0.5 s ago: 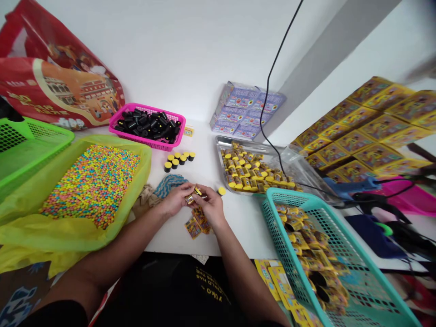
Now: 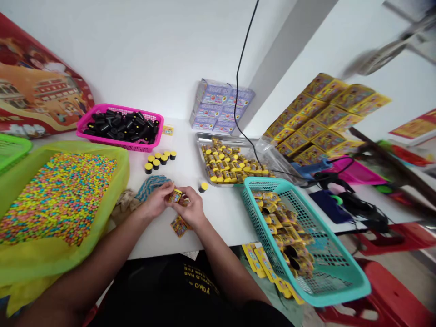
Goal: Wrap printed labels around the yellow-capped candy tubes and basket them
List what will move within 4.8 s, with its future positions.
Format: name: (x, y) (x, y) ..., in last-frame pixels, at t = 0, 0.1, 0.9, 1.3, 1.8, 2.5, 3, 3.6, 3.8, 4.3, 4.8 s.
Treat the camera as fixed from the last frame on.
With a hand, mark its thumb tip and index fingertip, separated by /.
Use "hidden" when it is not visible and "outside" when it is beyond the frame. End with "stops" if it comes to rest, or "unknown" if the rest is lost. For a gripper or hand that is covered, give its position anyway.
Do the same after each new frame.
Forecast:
printed yellow label: (175, 197) (177, 196) (174, 188) (175, 185) (176, 186) (177, 187) (176, 187) (177, 188) (178, 191) (178, 189) (176, 188)
right hand: (172, 202)/(176, 191) (173, 202)/(176, 192) (175, 198)/(173, 188) (178, 193)/(174, 185) (179, 193)/(177, 188) (179, 195)/(178, 187) (183, 195)/(176, 191) (178, 196)/(177, 188) (175, 198)/(178, 185) (177, 196)/(180, 182) (177, 195)/(174, 187)

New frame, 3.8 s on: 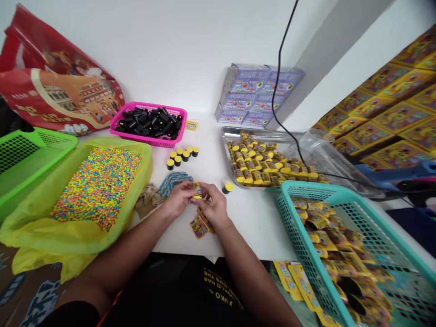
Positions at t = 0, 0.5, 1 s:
left hand: (200, 188)/(195, 187) (199, 186)/(195, 189) (194, 181)/(196, 187)

